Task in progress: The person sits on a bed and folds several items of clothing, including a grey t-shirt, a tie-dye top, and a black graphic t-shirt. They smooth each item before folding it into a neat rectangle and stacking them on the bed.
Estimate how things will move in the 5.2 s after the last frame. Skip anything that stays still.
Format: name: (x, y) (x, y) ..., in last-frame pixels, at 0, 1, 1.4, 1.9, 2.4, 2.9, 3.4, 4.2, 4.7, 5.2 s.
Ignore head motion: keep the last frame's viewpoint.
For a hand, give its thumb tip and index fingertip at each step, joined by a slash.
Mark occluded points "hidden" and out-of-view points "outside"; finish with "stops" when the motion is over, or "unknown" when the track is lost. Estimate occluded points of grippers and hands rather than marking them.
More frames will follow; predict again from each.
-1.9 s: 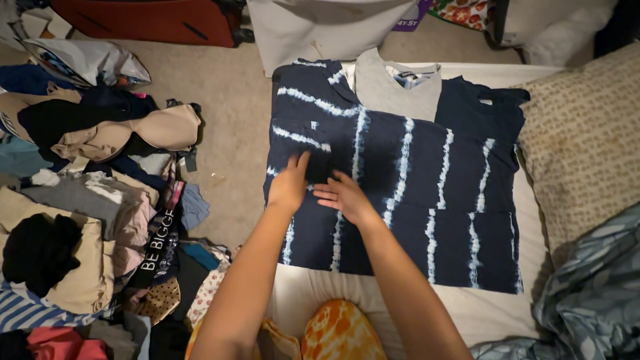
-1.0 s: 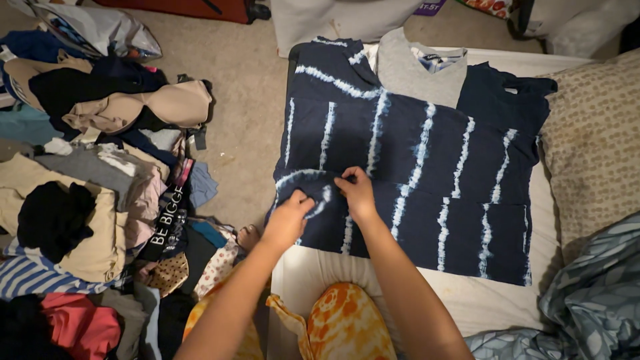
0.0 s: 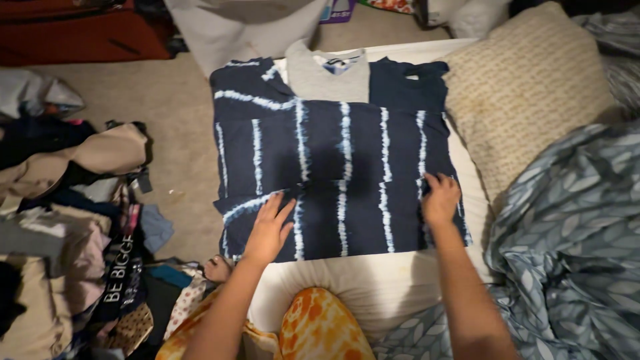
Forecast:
navy tie-dye striped top: (340, 170) (343, 173) (344, 174) (354, 176) (355, 202) (354, 218) (353, 221) (332, 215) (320, 204) (312, 207)
left hand: (292, 224)/(292, 202) (304, 136)/(313, 121) (285, 105)/(286, 101) (222, 102)/(220, 100) (210, 194)/(216, 177) (226, 262)/(233, 251) (238, 273)/(240, 259) (246, 236)/(246, 228) (233, 190)/(217, 180) (224, 221)/(207, 209)
right hand: (429, 191)/(426, 176) (449, 126)/(457, 117) (468, 117)/(464, 120) (480, 147)/(482, 143) (483, 166)/(486, 163) (484, 193)/(485, 188) (478, 214)/(478, 212) (282, 255)/(281, 224) (286, 211)/(283, 219) (266, 217)/(271, 201)

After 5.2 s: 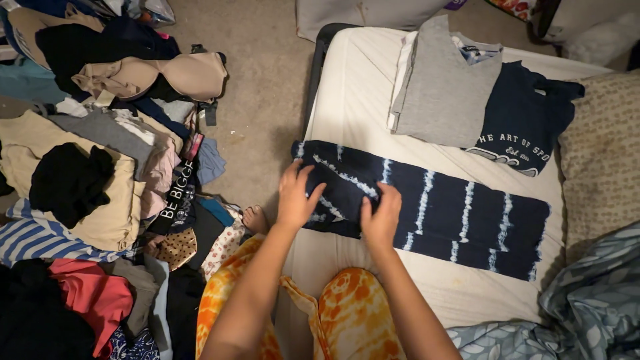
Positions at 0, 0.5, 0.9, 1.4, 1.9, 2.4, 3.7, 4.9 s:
navy tie-dye striped top: (418, 210) (424, 222) (397, 231) (401, 232) (385, 219) (374, 219) (435, 239) (391, 219)
left hand: (321, 186)/(308, 168) (326, 186)/(315, 162) (367, 235)/(375, 208) (370, 234)/(376, 207) (377, 228)/(380, 208) (376, 238)/(396, 220) (385, 245)/(389, 219) (342, 221)/(358, 195)
right hand: (365, 200)/(377, 187) (368, 217)/(384, 192) (492, 257)/(514, 250) (515, 260)/(508, 257) (394, 237)/(413, 208) (453, 219)/(469, 206) (512, 267)/(518, 242) (432, 214)/(438, 205)

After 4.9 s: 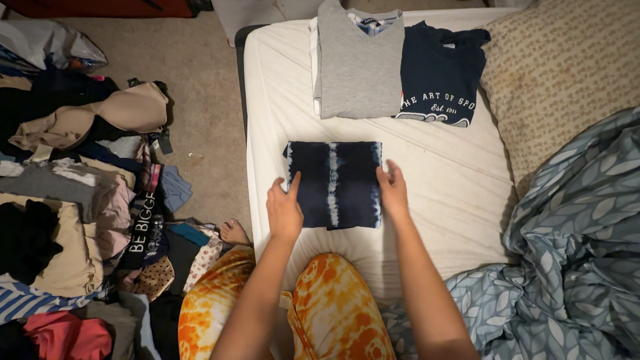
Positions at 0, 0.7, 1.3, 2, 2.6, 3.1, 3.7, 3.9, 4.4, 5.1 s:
navy tie-dye striped top: (334, 185) (319, 172) (321, 196) (341, 190) (440, 65) (442, 46) outside stops
left hand: (291, 202)/(297, 172) (284, 159)/(319, 159) (290, 175)/(293, 167) (309, 199)/(307, 172) (407, 79)/(412, 46) (407, 76)/(419, 57) (278, 4)/outside outside unknown
right hand: (378, 170)/(383, 161) (357, 205)/(339, 178) (340, 226)/(331, 213) (355, 184)/(351, 176) (456, 82)/(479, 59) (459, 60)/(481, 36) outside outside unknown

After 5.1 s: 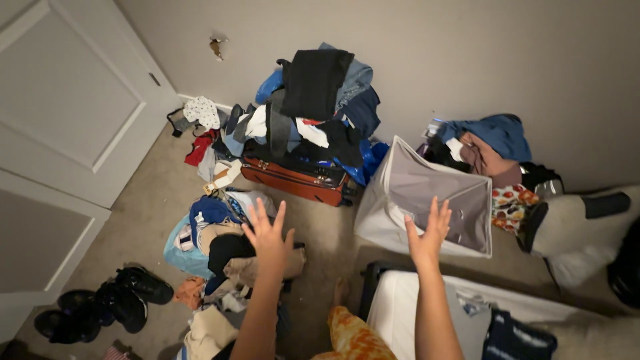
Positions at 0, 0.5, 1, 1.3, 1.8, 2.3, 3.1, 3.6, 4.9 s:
plain black garment: (316, 83) (316, 83) (316, 83) (316, 83) (297, 78) (262, 76) (248, 68) (260, 132) hidden
light blue denim shorts: (355, 80) (355, 80) (355, 80) (355, 80) (355, 80) (329, 98) (298, 61) (275, 76) (246, 88)
left hand: (291, 229)/(282, 200) (297, 161)/(289, 131) (319, 120)/(312, 83) (329, 112)/(313, 75) (276, 82)/(269, 67) (238, 78)/(232, 65) (255, 87)/(249, 76) (249, 88)/(247, 85) (225, 114)/(232, 112)
right hand: (405, 218)/(436, 198) (392, 156)/(418, 134) (353, 111)/(377, 90) (349, 108)/(372, 88) (357, 111)/(359, 113) (342, 88)/(339, 99) (263, 70)/(272, 67) (247, 69)/(251, 69) (224, 84)/(236, 81)

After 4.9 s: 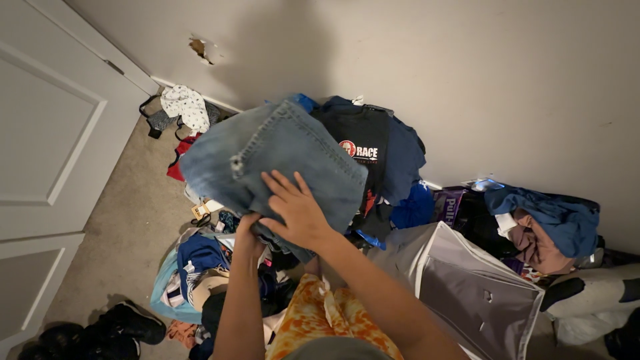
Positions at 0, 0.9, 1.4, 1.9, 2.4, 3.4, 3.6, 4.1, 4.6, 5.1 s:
plain black garment: hidden hidden hidden (256, 262) (268, 254) (250, 258) hidden hidden hidden hidden
light blue denim shorts: (278, 170) (224, 178) (218, 188) (217, 189) (244, 183) (217, 185) (217, 187) (228, 186) (237, 182) (251, 179)
black Spartan Race t-shirt: (358, 150) (358, 150) (344, 162) (420, 159) (530, 205) (405, 171) (399, 149) (396, 164) (407, 160) (438, 196)
navy t-shirt with white logo: (403, 158) (403, 158) (403, 158) (403, 158) (403, 158) (403, 158) (403, 158) (367, 127) (369, 132) (410, 147)
left hand: (254, 211)/(261, 198) (213, 214)/(220, 202) (204, 223)/(210, 211) (206, 222)/(213, 207) (228, 210)/(235, 198) (206, 217)/(211, 209) (208, 222)/(212, 216) (219, 217)/(223, 211) (225, 214)/(229, 206) (236, 208)/(241, 198)
right hand: (264, 222)/(279, 210) (360, 177)/(367, 173) (352, 195)/(352, 195) (456, 147)/(442, 140) (542, 190)/(525, 167) (375, 164)/(373, 150) (339, 172)/(358, 139) (391, 152)/(398, 145) (361, 177)/(371, 147) (451, 167)/(463, 157)

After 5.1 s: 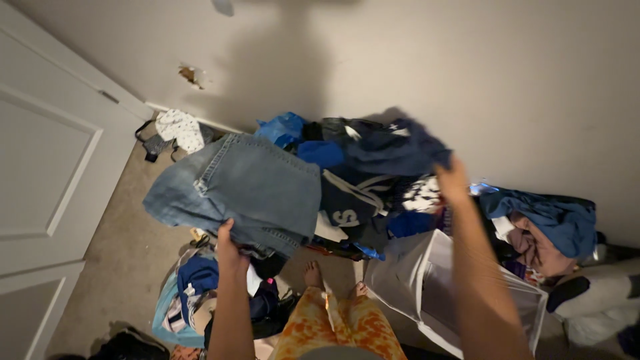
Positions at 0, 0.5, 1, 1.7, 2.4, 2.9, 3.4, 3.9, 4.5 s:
plain black garment: hidden (252, 201) (247, 204) (240, 207) (279, 163) (251, 197) stops
light blue denim shorts: (242, 192) (317, 153) (304, 153) (282, 147) (281, 111) (325, 160) stops
black Spartan Race t-shirt: (422, 193) (508, 248) (480, 273) (466, 247) (479, 253) (473, 250) (478, 266) (469, 345) outside
navy t-shirt with white logo: (395, 150) (507, 187) (484, 214) (465, 194) (486, 200) (490, 197) (505, 216) (492, 301) outside
left hand: (230, 221)/(235, 212) (302, 170)/(284, 167) (292, 188)/(280, 182) (293, 206)/(280, 170) (274, 155)/(261, 139) (355, 203)/(357, 181) (425, 248)/(429, 197) (441, 304)/(438, 280) outside
right hand: (438, 167)/(449, 157) (571, 204)/(567, 192) (530, 207)/(523, 194) (515, 198)/(505, 185) (526, 216)/(527, 206) (528, 218)/(537, 202) (536, 232)/(536, 217) (504, 290)/(501, 280) outside

